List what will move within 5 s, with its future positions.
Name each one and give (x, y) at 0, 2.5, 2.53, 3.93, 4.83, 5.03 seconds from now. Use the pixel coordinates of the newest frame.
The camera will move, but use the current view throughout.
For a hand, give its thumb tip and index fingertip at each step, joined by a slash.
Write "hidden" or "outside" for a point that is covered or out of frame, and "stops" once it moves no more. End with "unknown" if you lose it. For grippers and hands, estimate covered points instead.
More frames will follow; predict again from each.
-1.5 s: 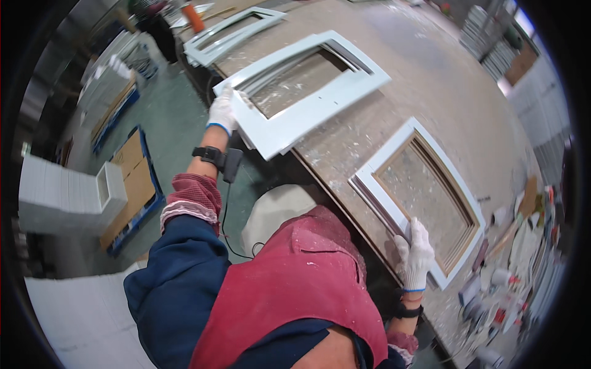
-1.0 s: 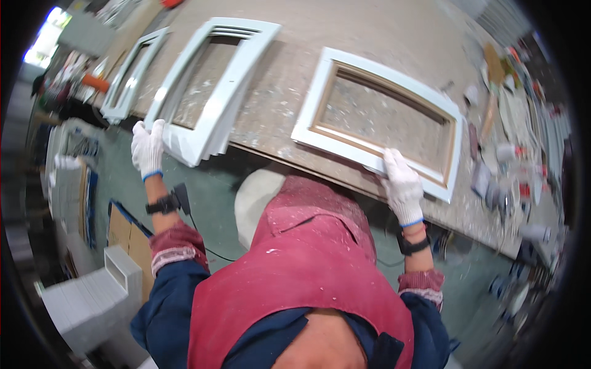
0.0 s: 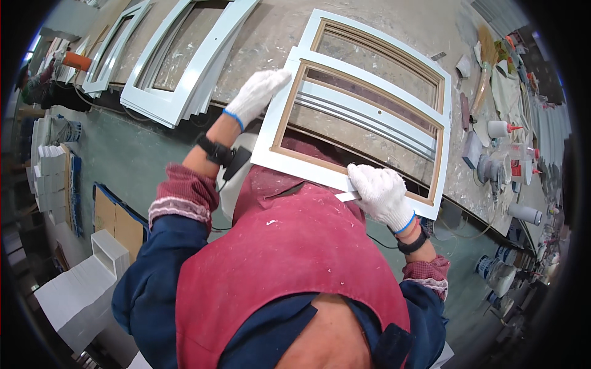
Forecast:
white arched wooden frame: (360, 134) (431, 68) (431, 68) (386, 90) (336, 75) (338, 73)
left hand: (288, 82)/(284, 81) (270, 0)/(313, 11) (278, 0)/(313, 12) (277, 14)/(307, 18) (317, 67)/(313, 31) (324, 68)/(327, 29)
right hand: (354, 186)/(354, 167) (496, 177)/(492, 153) (494, 175)/(489, 152) (448, 134)/(436, 117) (491, 155)/(482, 146) (457, 96)/(449, 75)

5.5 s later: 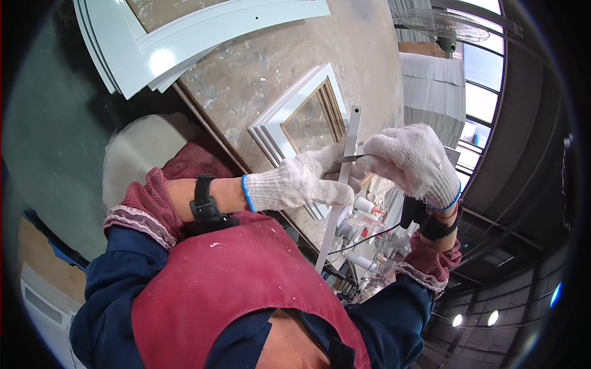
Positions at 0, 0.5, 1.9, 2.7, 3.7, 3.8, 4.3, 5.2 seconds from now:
white arched wooden frame: (340, 184) (340, 186) (299, 156) (293, 159) (300, 179) (300, 173) (236, 145) outside
small metal scraper blade: (351, 159) (362, 92) (369, 183) (270, 199) (343, 239) (331, 245) (344, 237) (334, 196)
left hand: (349, 198)/(360, 150) (352, 196)/(360, 147) (284, 128)/(285, 117) (231, 199)/(232, 185) (171, 174)/(176, 159) (177, 147)/(178, 132) (165, 117)/(165, 101) (90, 18)/(82, 24)
right hand: (366, 168)/(373, 154) (374, 106)/(381, 98) (365, 193)/(360, 189) (266, 204)/(256, 203) (336, 241)/(335, 225) (324, 248)/(329, 230) (339, 241)/(346, 230) (330, 198)/(322, 190)

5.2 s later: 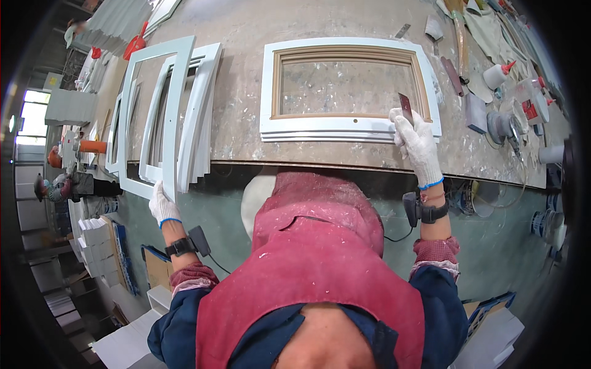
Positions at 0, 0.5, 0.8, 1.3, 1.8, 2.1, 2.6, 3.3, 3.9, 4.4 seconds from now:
white arched wooden frame: (151, 118) (171, 114) stops
white arched wooden frame: (349, 88) (350, 88) (349, 95) (339, 122) (336, 125) (330, 135) (330, 137) (326, 140) (327, 141) (326, 151)
small metal scraper blade: (405, 107) (370, 125) (360, 132) (390, 154) (417, 176) (427, 155) (436, 135) (436, 141) (425, 158) (414, 173)
left hand: (159, 180)/(162, 183) (161, 176)/(154, 185) (240, 141)/(232, 130) (245, 144)/(242, 140) (351, 187)/(364, 170) (329, 200)/(345, 193) (325, 203)/(344, 196) (319, 206)/(338, 198) stops
right hand: (397, 115)/(391, 115) (378, 137)/(380, 111) (370, 146)/(368, 120) (396, 173)/(407, 159) (410, 185)/(407, 180) (418, 162)/(416, 158) (443, 129)/(437, 124) (438, 155)/(442, 143) (432, 186)/(434, 171) (432, 187)/(422, 164)

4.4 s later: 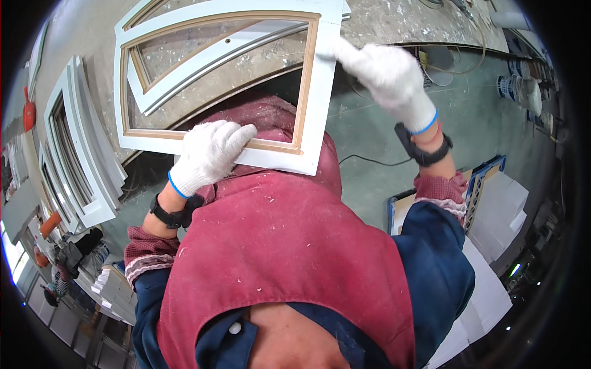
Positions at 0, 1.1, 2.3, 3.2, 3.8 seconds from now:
white arched wooden frame: (222, 83) (226, 86) (224, 83) (225, 71) (164, 82)
small metal scraper blade: (327, 57) outside outside (315, 197) (356, 97)
left hand: (238, 148)/(250, 130) (240, 149)/(250, 133) (233, 152)/(247, 133) (228, 147)/(242, 118) (152, 120)/(159, 64)
right hand: (362, 66)/(331, 42) outside outside (335, 176)/(325, 170) (312, 76)/(310, 37)

